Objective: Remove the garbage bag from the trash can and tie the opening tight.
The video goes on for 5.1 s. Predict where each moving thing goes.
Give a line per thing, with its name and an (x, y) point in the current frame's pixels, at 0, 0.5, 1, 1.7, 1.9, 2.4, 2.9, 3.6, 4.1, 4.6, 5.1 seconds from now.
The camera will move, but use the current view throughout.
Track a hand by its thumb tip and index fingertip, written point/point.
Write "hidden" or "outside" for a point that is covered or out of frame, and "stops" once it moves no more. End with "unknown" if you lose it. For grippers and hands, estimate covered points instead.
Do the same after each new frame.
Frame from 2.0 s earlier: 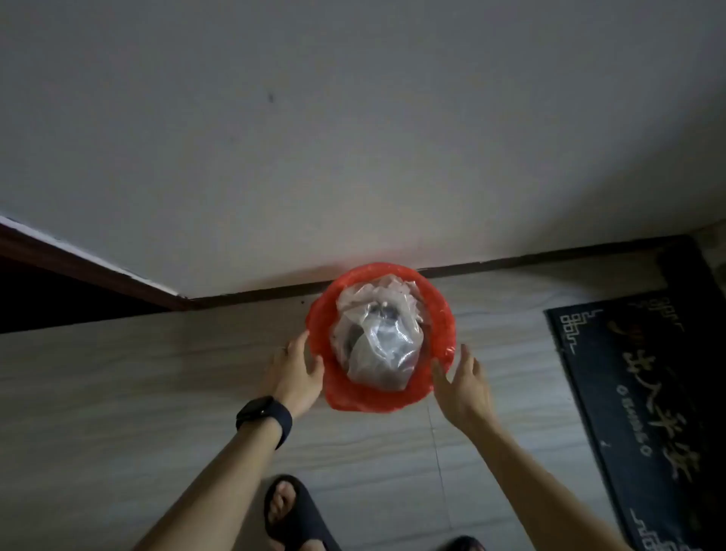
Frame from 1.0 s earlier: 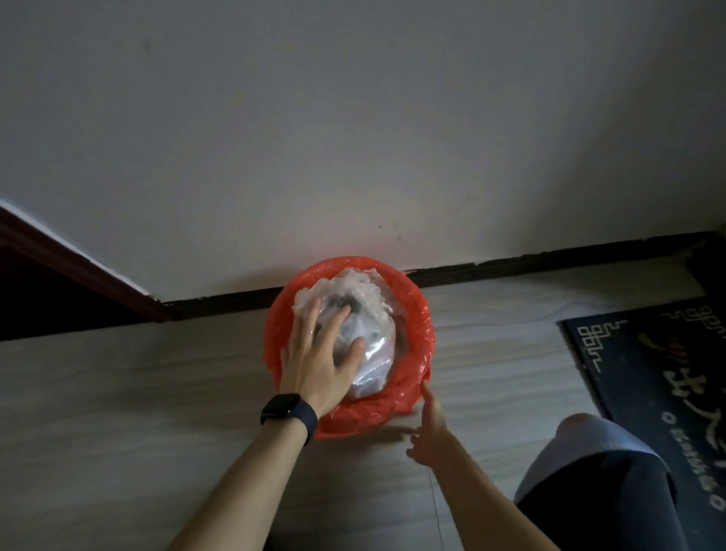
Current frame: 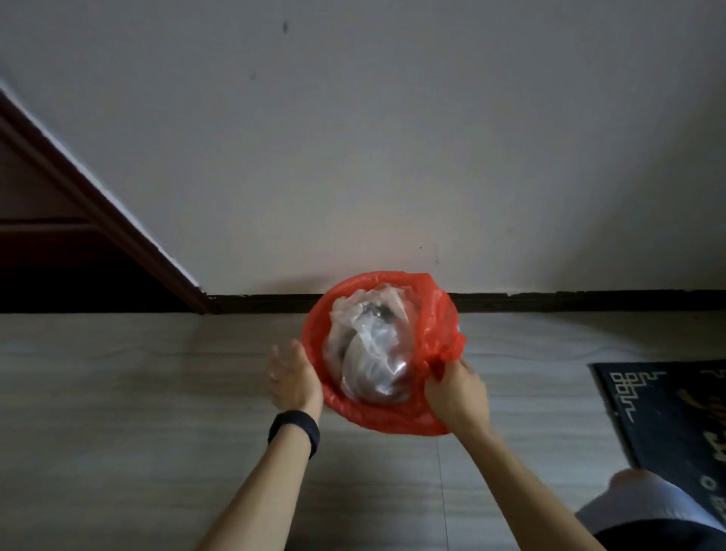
red plastic garbage bag: (383, 352) (377, 358) (377, 353) (386, 363) (386, 362) (386, 359) (387, 363) (375, 354) (370, 353) (402, 343) (419, 323)
left hand: (294, 336)/(273, 342) (302, 366)/(307, 383) (322, 305)/(313, 307) (388, 351)/(392, 340) (366, 318)/(368, 321) (391, 280)/(366, 283) (330, 309)/(334, 305) (351, 411)/(356, 416) (336, 376)/(294, 346) (342, 368)/(345, 366) (333, 374)/(324, 334)
right hand: (432, 376)/(437, 364) (432, 379)/(441, 359) (455, 346)/(453, 339) (387, 311)/(397, 310) (424, 326)/(414, 327) (429, 331)/(426, 338) (434, 329)/(428, 332) (417, 311)/(408, 313) (391, 260)/(383, 262) (469, 165)/(455, 177) (572, 87)/(549, 80)

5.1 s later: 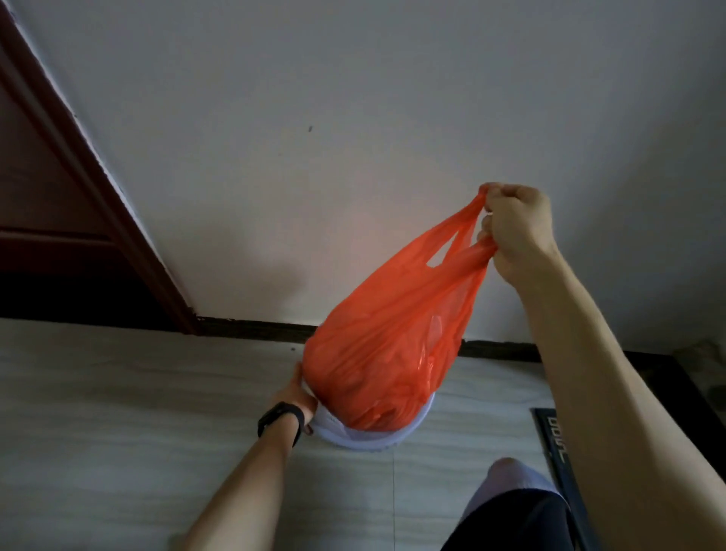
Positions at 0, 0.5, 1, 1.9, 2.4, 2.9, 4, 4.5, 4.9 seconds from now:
red plastic garbage bag: (383, 347) (409, 310) (413, 302) (152, 413) (163, 396) (178, 404) (192, 424) (191, 450) (188, 444)
left hand: (308, 392)/(304, 357) (317, 396)/(302, 383) (304, 321)/(282, 302) (139, 356)/(155, 355) (122, 357)/(136, 349) (118, 342)/(141, 347) (120, 375)/(154, 386) (155, 391)/(162, 393) (113, 393)/(149, 388)
right hand: (492, 197)/(476, 193) (493, 105)/(476, 99) (421, 102)/(404, 95) (159, 286)/(143, 285) (191, 290)/(173, 291) (194, 358)/(251, 304) (236, 334)/(231, 353) (200, 394)/(209, 397) (225, 365)/(233, 377)

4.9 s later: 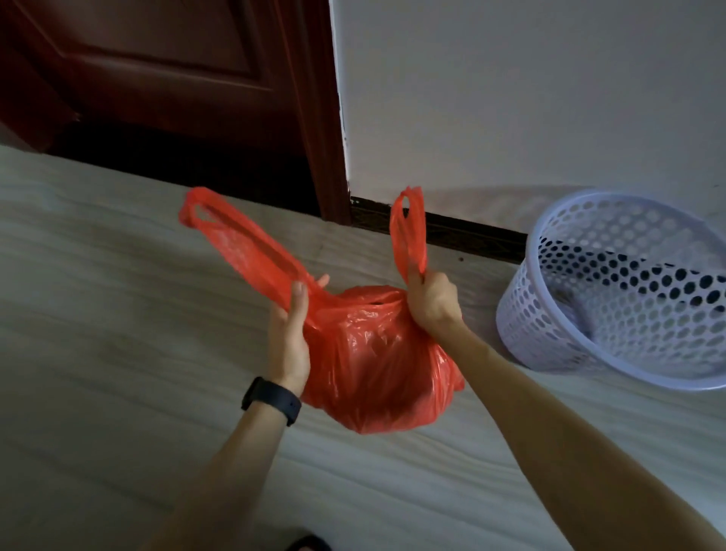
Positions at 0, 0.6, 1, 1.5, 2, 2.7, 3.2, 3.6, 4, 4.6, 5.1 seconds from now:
red plastic garbage bag: (374, 361) (380, 372) (375, 378) (377, 375) (369, 380) (368, 383) (375, 387) (373, 393) (385, 390) (388, 359) (388, 349)
left hand: (299, 276)/(324, 278) (325, 279)/(341, 293) (338, 283)/(356, 307) (369, 296)/(369, 288) (387, 318)/(380, 311) (374, 288)/(386, 334) (370, 282)/(377, 289) (359, 290)/(367, 298) (351, 294)/(366, 293) (300, 352)/(307, 335) (319, 305)/(311, 299)
right hand: (414, 265)/(414, 283) (415, 278)/(400, 296) (408, 261)/(395, 291) (381, 307)/(378, 314) (393, 272)/(400, 299) (396, 306)/(389, 307) (383, 309)/(378, 300) (371, 310)/(368, 303) (407, 284)/(396, 309) (471, 358)/(475, 362) (461, 324)/(443, 328)

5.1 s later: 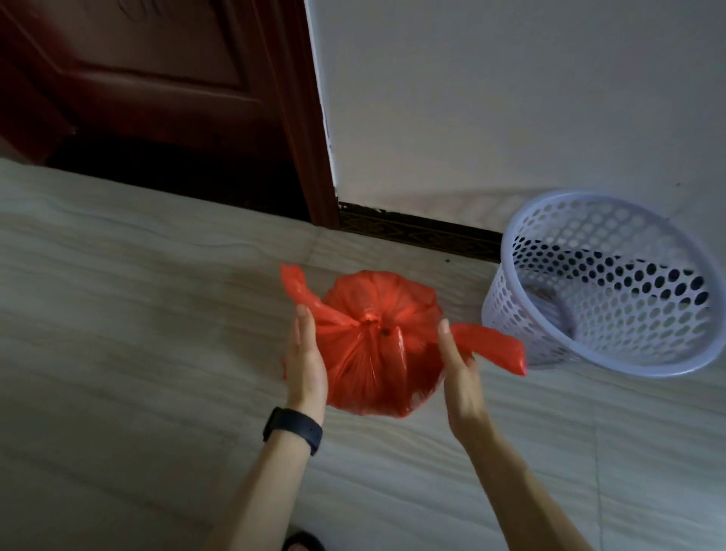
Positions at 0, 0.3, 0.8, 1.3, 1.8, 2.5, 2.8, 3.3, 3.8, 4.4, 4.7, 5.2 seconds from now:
red plastic garbage bag: (371, 344) (371, 341) (367, 341) (363, 340) (361, 376) (361, 381) (360, 378) (357, 375) (358, 379) (368, 376) (370, 375) (364, 373)
left hand: (302, 302)/(298, 299) (321, 323)/(295, 329) (352, 290)/(359, 288) (307, 298)/(313, 304) (333, 305)/(338, 333) (369, 330)/(376, 325) (377, 329)/(371, 325) (378, 313)/(381, 318) (378, 312)/(382, 311) (381, 306)/(380, 312) (359, 313)/(358, 312) (312, 347)/(325, 341)
right hand: (438, 318)/(425, 324) (412, 345)/(430, 317) (401, 293)/(401, 328) (384, 303)/(373, 332) (372, 323)/(371, 351) (392, 285)/(379, 313) (391, 291)/(384, 318) (383, 339)/(381, 328) (384, 318)/(399, 315) (393, 314)/(385, 310) (414, 305)/(404, 318) (447, 339)/(446, 342)

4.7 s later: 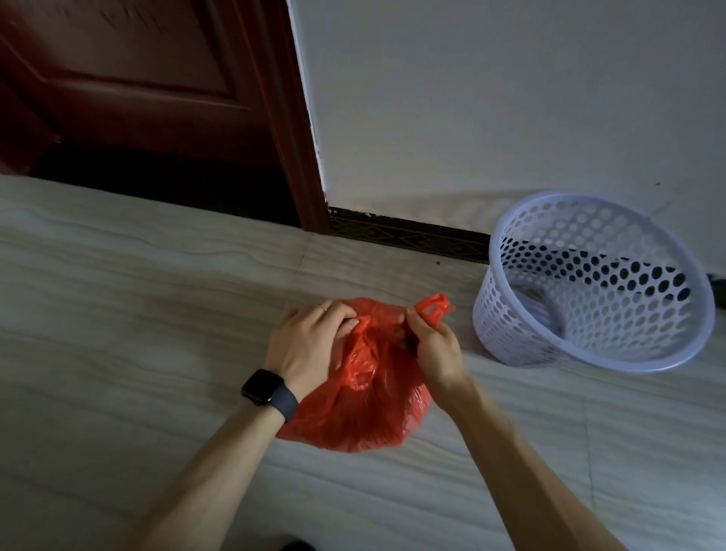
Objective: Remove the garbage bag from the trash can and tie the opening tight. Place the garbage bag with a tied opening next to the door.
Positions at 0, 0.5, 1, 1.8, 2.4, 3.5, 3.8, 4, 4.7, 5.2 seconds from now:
red plastic garbage bag: (363, 381) (357, 378) (367, 382) (369, 379) (368, 376) (338, 335) (115, 249) hidden hidden hidden
left hand: (350, 318)/(350, 317) (304, 353)/(317, 348) (382, 337)/(379, 338) (367, 348)/(361, 350) (395, 369)/(368, 324) (340, 393)/(324, 317) (27, 364)/(65, 285) unknown
right hand: (405, 309)/(395, 322) (438, 341)/(437, 345) (445, 308)/(423, 319) (449, 299)/(437, 326) (469, 260)/(459, 289) (386, 293)/(387, 326) (131, 149)/(117, 188) unknown

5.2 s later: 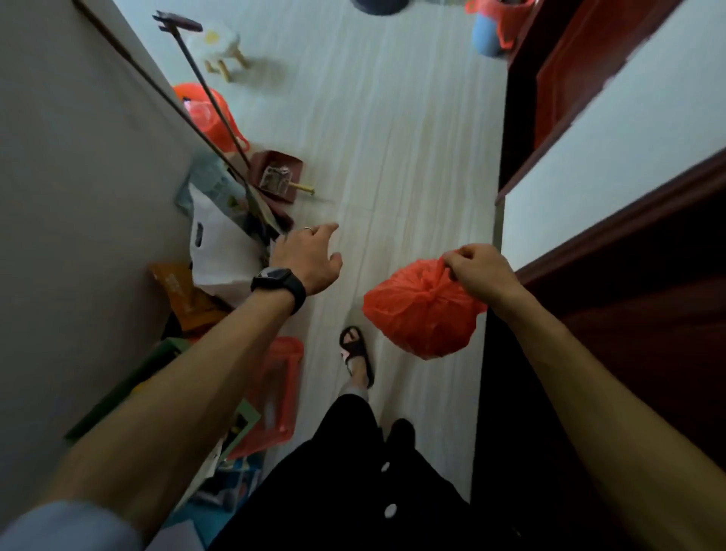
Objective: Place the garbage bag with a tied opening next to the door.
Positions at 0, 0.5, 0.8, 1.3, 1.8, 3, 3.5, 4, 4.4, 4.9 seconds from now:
red plastic garbage bag: (424, 308) (374, 88) outside outside outside outside outside outside outside outside
left hand: (338, 254)/(333, 224) (302, 70)/(295, 53) outside outside outside outside outside outside outside outside
right hand: (443, 255)/(442, 272) (391, 42)/(397, 64) outside outside outside outside outside outside outside outside

